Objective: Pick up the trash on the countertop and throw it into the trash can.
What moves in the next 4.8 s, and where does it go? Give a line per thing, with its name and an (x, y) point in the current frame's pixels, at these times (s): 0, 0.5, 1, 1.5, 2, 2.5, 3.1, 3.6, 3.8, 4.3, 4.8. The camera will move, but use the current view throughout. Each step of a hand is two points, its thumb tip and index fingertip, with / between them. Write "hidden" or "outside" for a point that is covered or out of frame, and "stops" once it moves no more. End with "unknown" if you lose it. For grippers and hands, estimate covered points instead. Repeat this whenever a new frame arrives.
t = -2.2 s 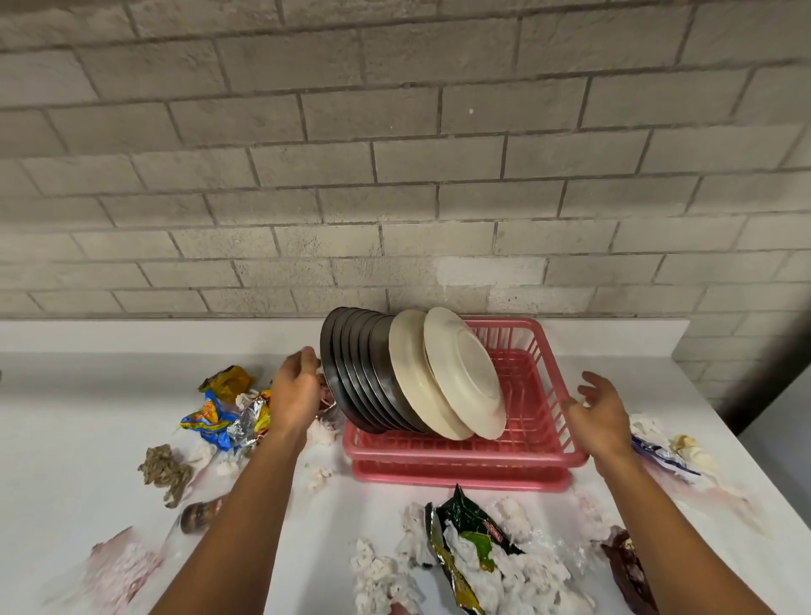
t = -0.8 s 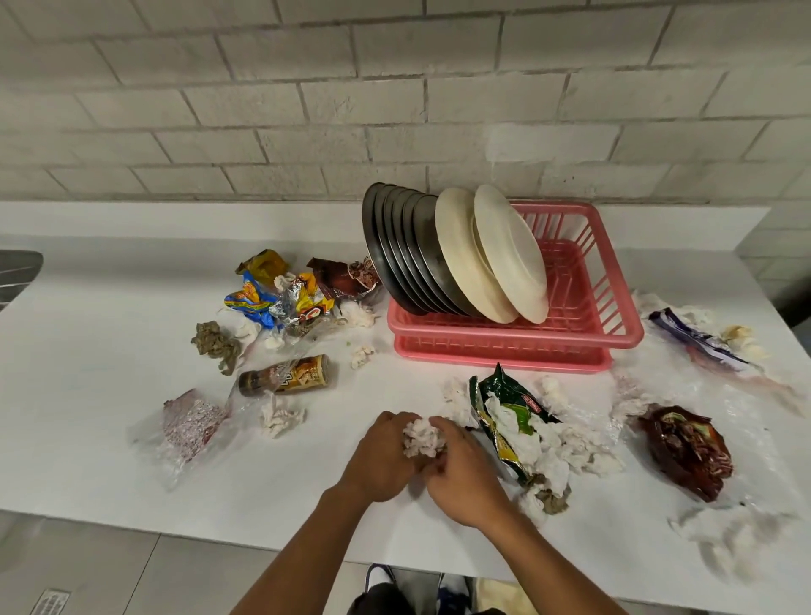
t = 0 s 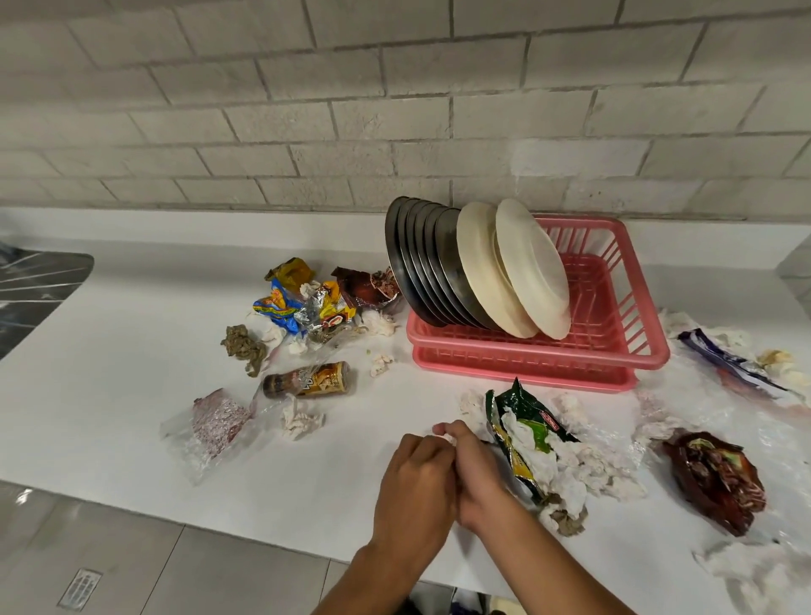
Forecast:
crumpled white tissue wad: (447, 439) (441, 460) (453, 530) (452, 599) outside outside outside outside outside outside outside
clear plastic film: hidden hidden hidden hidden hidden hidden hidden hidden hidden (519, 505) (546, 486)
dark green snack wrapper: (522, 425) (522, 425) (522, 425) (522, 425) (522, 425) (522, 425) (522, 425) (522, 425) (522, 425) (512, 440) (536, 409)
left hand: (445, 492)/(459, 477) (410, 467)/(426, 449) (365, 502)/(369, 484) (386, 497)/(387, 493) outside outside (510, 517)/(501, 505) (487, 527)/(487, 504) (511, 528)/(492, 508) (517, 524)/(516, 525) (522, 457)/(521, 465)
right hand: (434, 432)/(429, 436) (460, 410)/(432, 457) (441, 492)/(433, 510) (449, 561)/(429, 564) (465, 571)/(438, 582) (584, 609)/outside outside outside outside outside outside

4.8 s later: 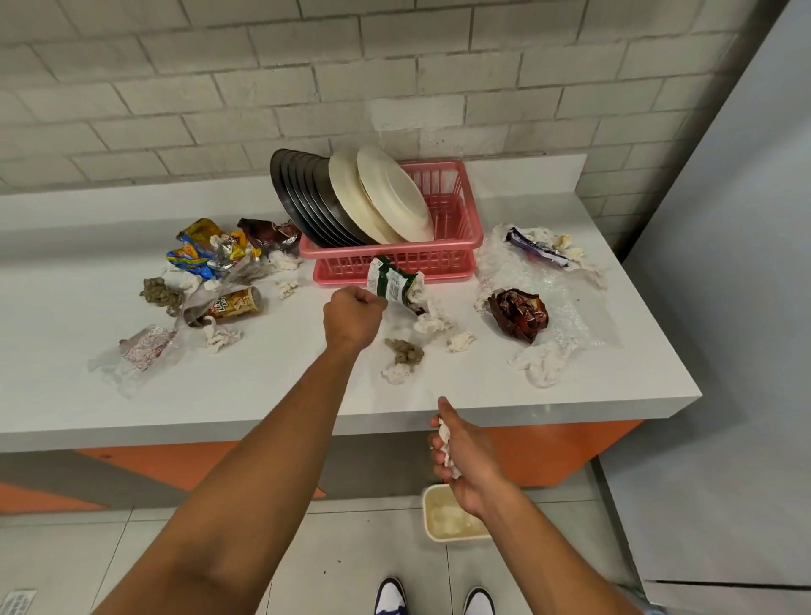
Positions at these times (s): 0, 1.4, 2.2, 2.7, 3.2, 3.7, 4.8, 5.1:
crumpled white tissue wad: (446, 443) (440, 444) (531, 493) (558, 530) (511, 509) (485, 497) (476, 513) (476, 513)
clear plastic film: (395, 317) (386, 421) (489, 477) (527, 552) (474, 529) (463, 512) (459, 517) (457, 519)
left hand: (378, 301)/(377, 306) (350, 428)/(347, 431) (492, 473)/(492, 438) (515, 524)/(522, 533) (454, 527)/(453, 500) (448, 504)/(456, 495) (511, 476)/(514, 462) (528, 451)/(532, 439)
right hand: (436, 402)/(430, 427) (429, 396)/(414, 396) (505, 477)/(512, 498) (549, 498)/(540, 494) (512, 492)/(515, 517) (476, 496)/(478, 492) (534, 474)/(528, 467) (585, 447)/(576, 444)

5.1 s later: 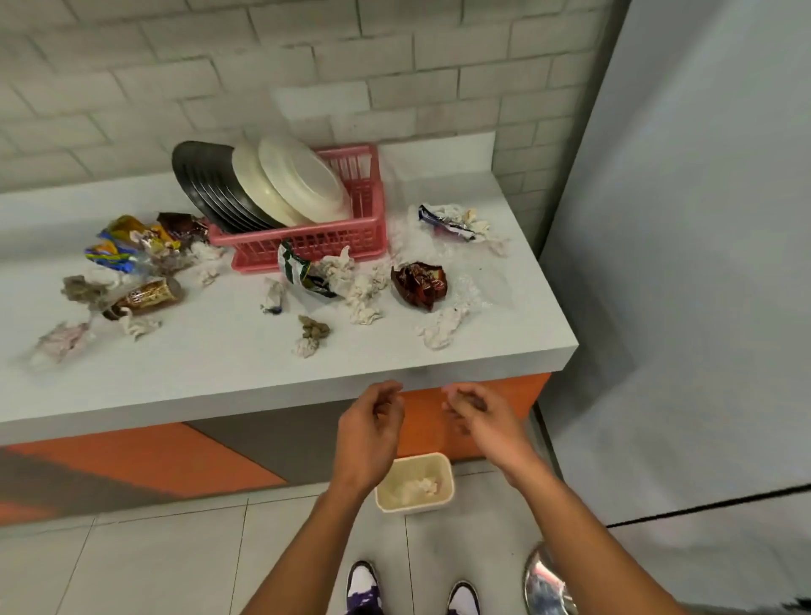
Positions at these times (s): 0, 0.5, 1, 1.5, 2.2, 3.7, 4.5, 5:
loose white tissue: (442, 327) (442, 327) (442, 327) (437, 322) (460, 307) (439, 462) (441, 488) (431, 483)
dark red snack wrapper: (419, 283) (419, 283) (419, 283) (419, 283) (420, 284) (375, 449) (391, 487) (399, 489)
left hand: (399, 401)/(402, 390) (392, 381)/(392, 364) (445, 340)/(422, 306) (439, 318)/(437, 306) (431, 260)/(401, 262) (376, 459)/(342, 429) (396, 486)/(372, 478) (402, 483)/(380, 484)
right hand: (450, 393)/(443, 391) (470, 366)/(464, 359) (450, 329)/(458, 293) (436, 307)/(435, 305) (461, 260)/(460, 288) (427, 440)/(412, 448) (429, 495)/(432, 481) (428, 484)/(428, 468)

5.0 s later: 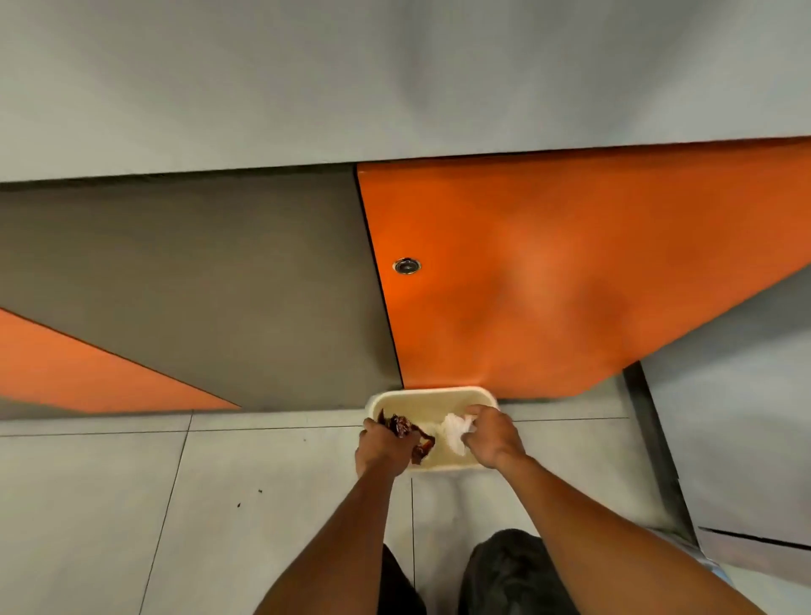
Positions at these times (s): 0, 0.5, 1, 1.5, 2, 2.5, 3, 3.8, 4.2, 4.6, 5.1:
left hand: (417, 432)/(379, 430) (411, 428)/(424, 436) unknown
right hand: (463, 438)/(464, 412) (485, 440)/(467, 414) unknown

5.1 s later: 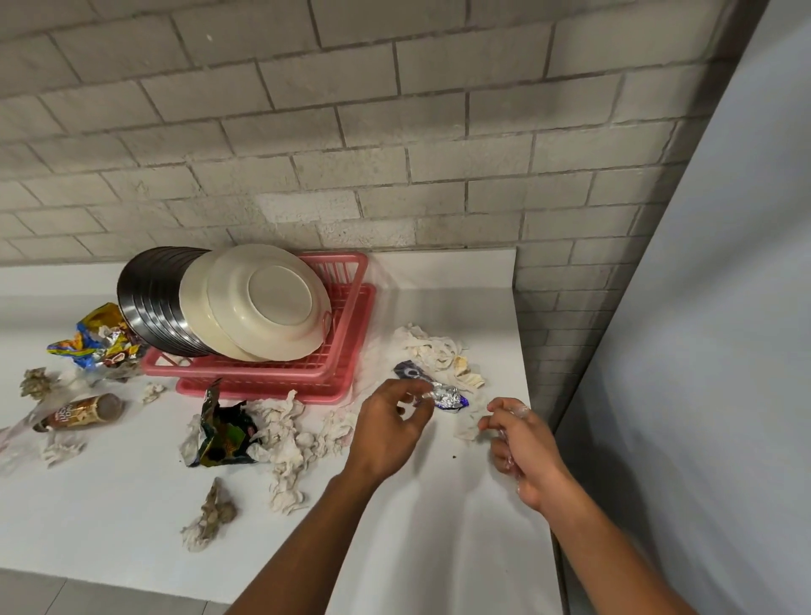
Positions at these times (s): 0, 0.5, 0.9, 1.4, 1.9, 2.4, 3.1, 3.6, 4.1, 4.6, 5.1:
clear plastic bag with red print: (509, 425) (514, 381) (513, 378) (478, 397) hidden hidden (497, 406) (374, 568) outside outside outside
twisted white tissue: (430, 349) (430, 349) (443, 340) (462, 363) (500, 375) (532, 370) (504, 381) (379, 514) outside outside outside
cream crumpled paper scrap: (465, 372) (465, 372) (465, 372) (465, 372) (465, 372) (450, 358) (424, 334) (300, 532) outside outside outside
left hand: (431, 402)/(435, 389) (440, 353)/(430, 319) (427, 342)/(430, 331) (467, 373)/(464, 348) (490, 395)/(493, 382) (478, 374)/(469, 352) (439, 336)/(430, 337) (277, 538)/(301, 540) outside outside outside
right hand: (490, 419)/(484, 413) (488, 361)/(487, 365) (487, 361)/(486, 365) (473, 327)/(453, 352) (477, 360)/(472, 360) (517, 347)/(506, 373) (511, 388)/(493, 383) (365, 568)/(361, 505) outside outside outside

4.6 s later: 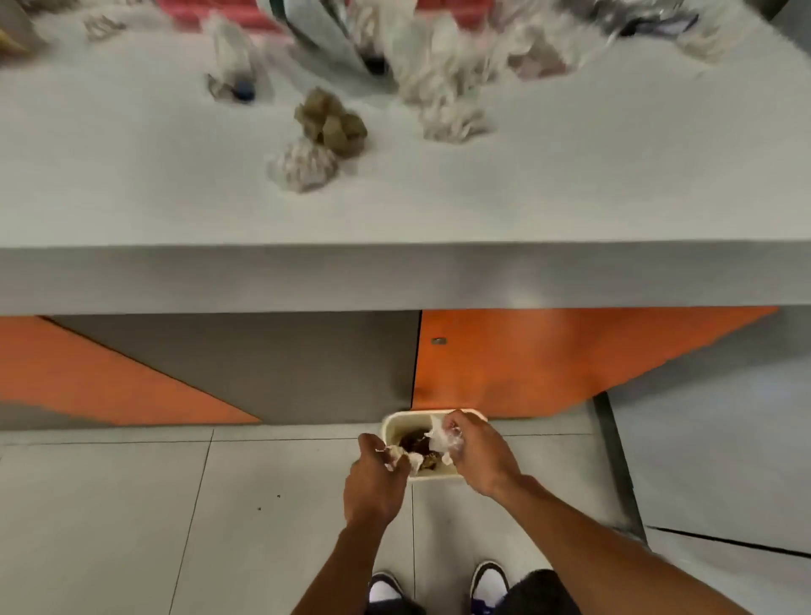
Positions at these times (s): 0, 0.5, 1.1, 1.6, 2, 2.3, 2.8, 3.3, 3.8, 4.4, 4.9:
clear plastic bag with red print: (452, 443) (467, 429) (482, 415) (477, 437) (499, 428) (441, 444) (426, 449) (434, 450) stops
twisted white tissue: (440, 435) (421, 439) (449, 443) stops
cream crumpled paper scrap: (402, 457) (407, 450) (420, 453) stops
left hand: (408, 455)/(385, 449) (414, 457)/(402, 436) (407, 451)/(398, 441) (450, 485)/(431, 466) (491, 499)/(458, 457) (421, 446)/(421, 439) (418, 454)/(414, 448) (417, 446)/(421, 436) (450, 406)/(464, 405) (377, 142)/(332, 109) (373, 119)/(345, 106)
right hand: (453, 454)/(442, 426) (428, 465)/(419, 423) (458, 448)/(430, 398) (461, 456)/(497, 430) (496, 435)/(496, 429) (443, 425)/(435, 440) (421, 457)/(422, 440) (442, 443)/(438, 447) (517, 386)/(494, 389) (562, 147)/(554, 102) (462, 140)/(439, 105)

